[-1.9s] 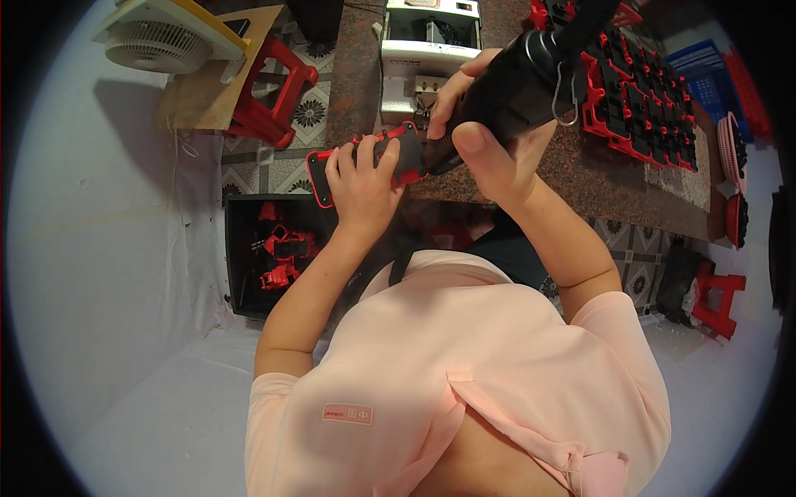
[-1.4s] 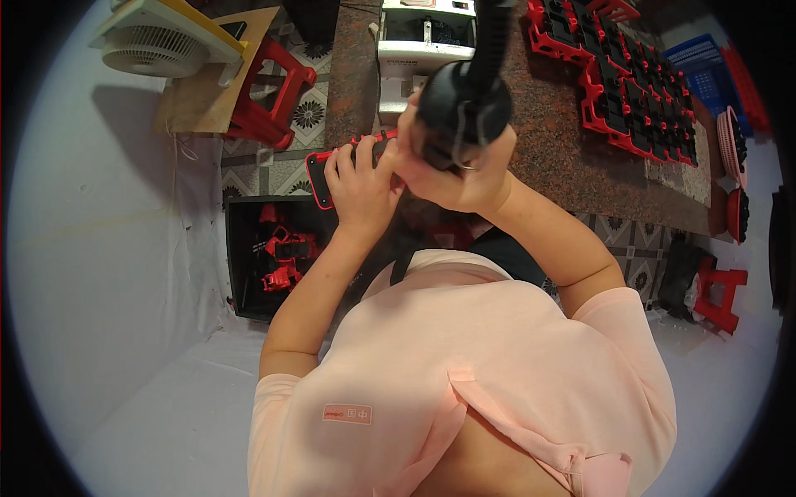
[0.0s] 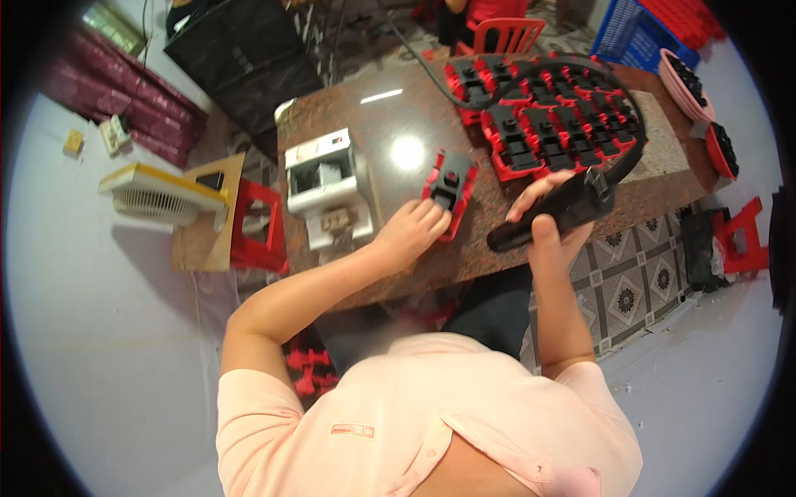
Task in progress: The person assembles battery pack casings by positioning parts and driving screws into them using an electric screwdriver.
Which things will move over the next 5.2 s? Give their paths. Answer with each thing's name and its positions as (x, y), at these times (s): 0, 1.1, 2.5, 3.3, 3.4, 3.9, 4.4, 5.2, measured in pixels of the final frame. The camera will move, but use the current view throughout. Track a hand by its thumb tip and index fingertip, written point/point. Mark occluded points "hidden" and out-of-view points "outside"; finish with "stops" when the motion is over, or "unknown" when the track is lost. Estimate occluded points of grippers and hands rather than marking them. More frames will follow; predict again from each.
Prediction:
black electric screwdriver: (556, 211) (310, 191) (267, 226) (289, 226) (281, 245) (278, 267) (300, 197) (337, 206)
red and black battery casing: (446, 194) (296, 299) (296, 300) (298, 298) (296, 300) (316, 289) (302, 298) (280, 310)
left hand: (427, 231)/(442, 211) (384, 293)/(382, 261) (391, 285)/(389, 264) (393, 284)/(387, 257) (395, 280)/(385, 255) (402, 281)/(392, 250) (392, 284)/(390, 256) (371, 300)/(362, 270)
right hand: (529, 215)/(549, 171) (281, 226)/(296, 182) (255, 265)/(253, 221) (264, 238)/(274, 199) (260, 264)/(268, 218) (261, 314)/(252, 261) (272, 220)/(277, 186) (305, 222)/(321, 182)

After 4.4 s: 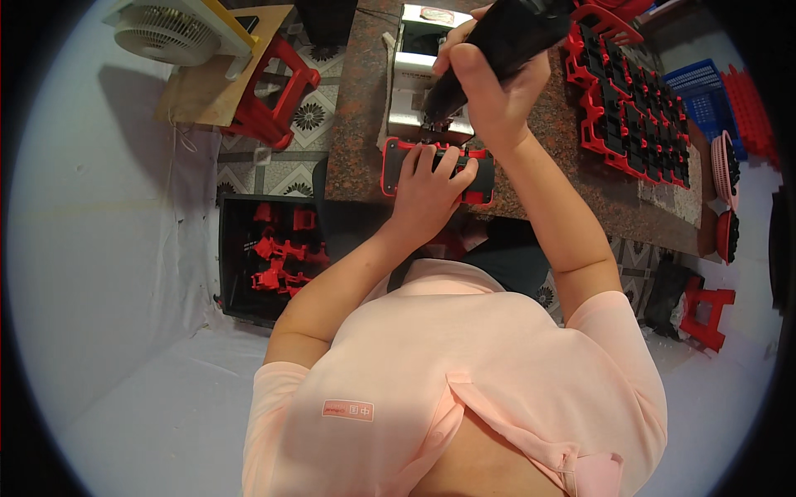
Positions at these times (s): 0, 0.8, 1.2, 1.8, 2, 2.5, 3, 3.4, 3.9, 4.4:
black electric screwdriver: (495, 52) (554, 92) (549, 111) (501, 78) (496, 63) (512, 75) (541, 138) (541, 140) (534, 125) (539, 121)
red and black battery casing: (438, 174) (404, 181) (405, 181) (402, 180) (404, 180) (384, 181) stops
left hand: (453, 195)/(473, 164) (422, 203)/(437, 167) (423, 202)/(438, 169) (420, 204)/(436, 168) (421, 205)/(436, 168) (407, 202)/(415, 165) (408, 194)/(417, 160) stops
right hand: (437, 55)/(458, 23) (516, 84)/(528, 54) (512, 117)/(526, 71) (454, 99)/(471, 53) (447, 67)/(469, 33) (489, 47)/(494, 32) (515, 156)/(512, 91) (516, 153)/(516, 95) (541, 98)/(532, 82) (553, 88)/(539, 78)

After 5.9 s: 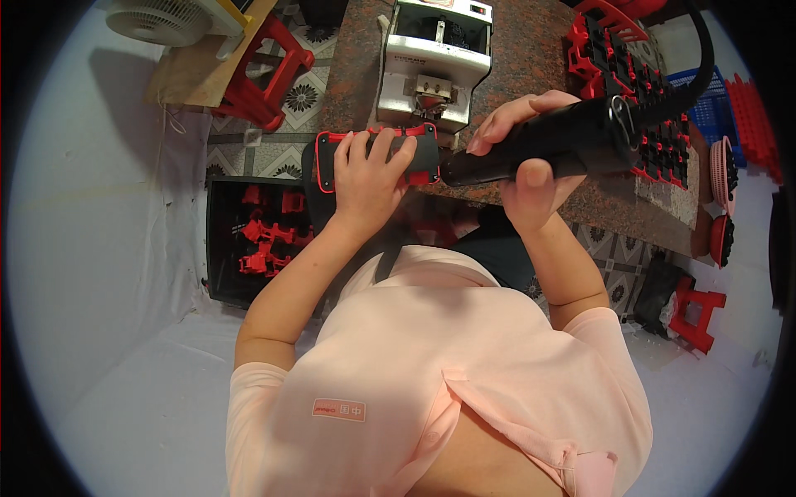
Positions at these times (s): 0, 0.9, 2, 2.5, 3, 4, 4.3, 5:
black electric screwdriver: (545, 144) (565, 129) (671, 219) (531, 58) (507, 49) (493, 37) (479, 39) (490, 34)
red and black battery casing: (377, 158) (317, 187) hidden hidden hidden hidden hidden hidden
red and black battery casing: (612, 129) (612, 129) (612, 183) (499, 179) (470, 141) (453, 151) stops
left hand: (402, 178)/(412, 139) (344, 201)/(337, 163) (518, 177)/(545, 171) (456, 199)/(479, 162) (441, 166)/(471, 146) (459, 169)/(476, 148) (460, 170)/(477, 151) unknown
right hand: (510, 168)/(537, 93) (568, 120)/(557, 83) (665, 201)/(681, 185) (496, 42)/(524, 22) (459, 38)/(494, 15) (444, 30)/(465, 6) (434, 26)/(460, 2) (456, 17)/(468, 5)

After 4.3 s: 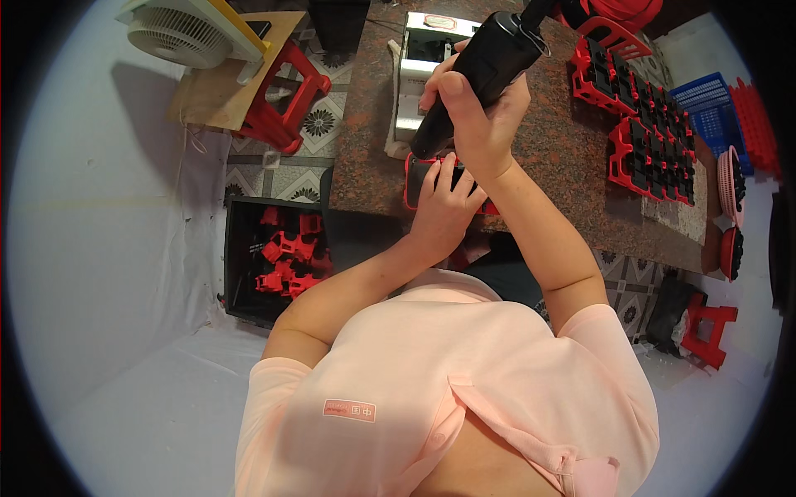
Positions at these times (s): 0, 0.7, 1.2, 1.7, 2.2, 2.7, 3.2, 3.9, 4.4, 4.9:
black electric screwdriver: (479, 81) (488, 76) (526, 59) (538, 70) (486, 58) (487, 89) (439, 77) (489, 83) (499, 95) (453, 140)
right hand: (437, 72)/(461, 45) (456, 62)/(469, 47) (513, 37)/(523, 13) (487, 70)/(519, 31) (449, 40)/(473, 32) (439, 90)/(461, 51) (370, 122)/(406, 68) (447, 75)/(467, 59) (468, 85)/(475, 54) (396, 174)/(416, 106)

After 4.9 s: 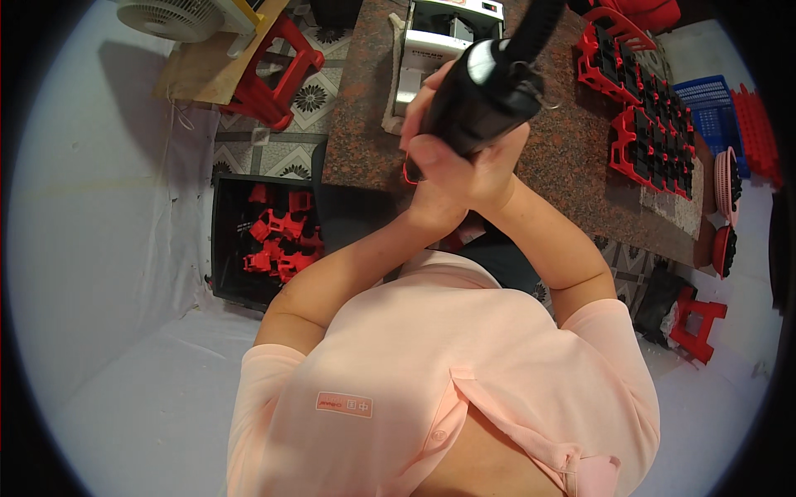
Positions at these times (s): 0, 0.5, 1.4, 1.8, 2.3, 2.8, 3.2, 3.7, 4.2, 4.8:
black electric screwdriver: (473, 106) (527, 56) (565, 80) (531, 71) (532, 55) (505, 42) (502, 51) (558, 88) (523, 62) (567, 84)
red and black battery casing: (456, 162) (457, 161) (399, 160) (399, 160) (388, 160) (378, 160) (381, 150) (383, 144) stops
left hand: (485, 171)/(485, 141) (464, 178)/(489, 152) (413, 181)/(435, 145) (413, 182)/(435, 145) unknown
right hand: (408, 138)/(433, 68) (467, 46)/(499, 23) (529, 64)/(530, 67) (462, 89)/(501, 40) (483, 39)/(494, 39) (469, 14)/(494, 16) (456, 39)/(479, 32) (524, 91)/(530, 46) (482, 49)/(504, 34) (562, 66)/(549, 34)

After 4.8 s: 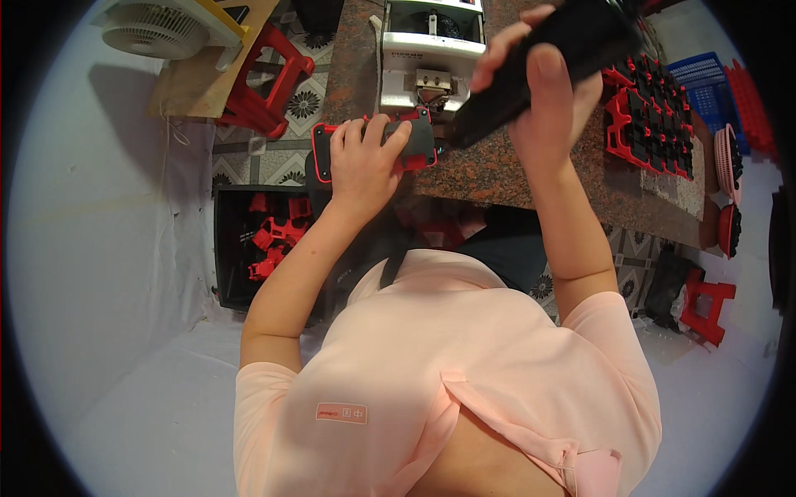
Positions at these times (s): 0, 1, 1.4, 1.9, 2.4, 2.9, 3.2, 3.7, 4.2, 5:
black electric screwdriver: (545, 68) (522, 106) (490, 107) (572, 160) (606, 202) (612, 201) (623, 202) (624, 187) (591, 130) (528, 82)
red and black battery casing: (374, 147) (378, 145) (372, 147) (247, 225) hidden hidden hidden hidden hidden hidden
left hand: (395, 163)/(406, 122) (396, 162)/(412, 125) (394, 160)/(408, 127) (267, 235)/(230, 221) (325, 193)/(307, 169) (402, 153)/(401, 131) (397, 152)/(397, 131) (324, 31)/(323, 26) (380, 25)/(384, 20) (401, 34)/(404, 28)
right hand: (536, 49)/(523, 18) (471, 130)/(497, 58) (429, 133)/(457, 68) (617, 142)/(592, 104) (609, 192)/(610, 159) (606, 198)/(606, 168) (614, 199)/(616, 175) (612, 181)/(618, 168) (581, 121)/(583, 109) (518, 70)/(539, 71)

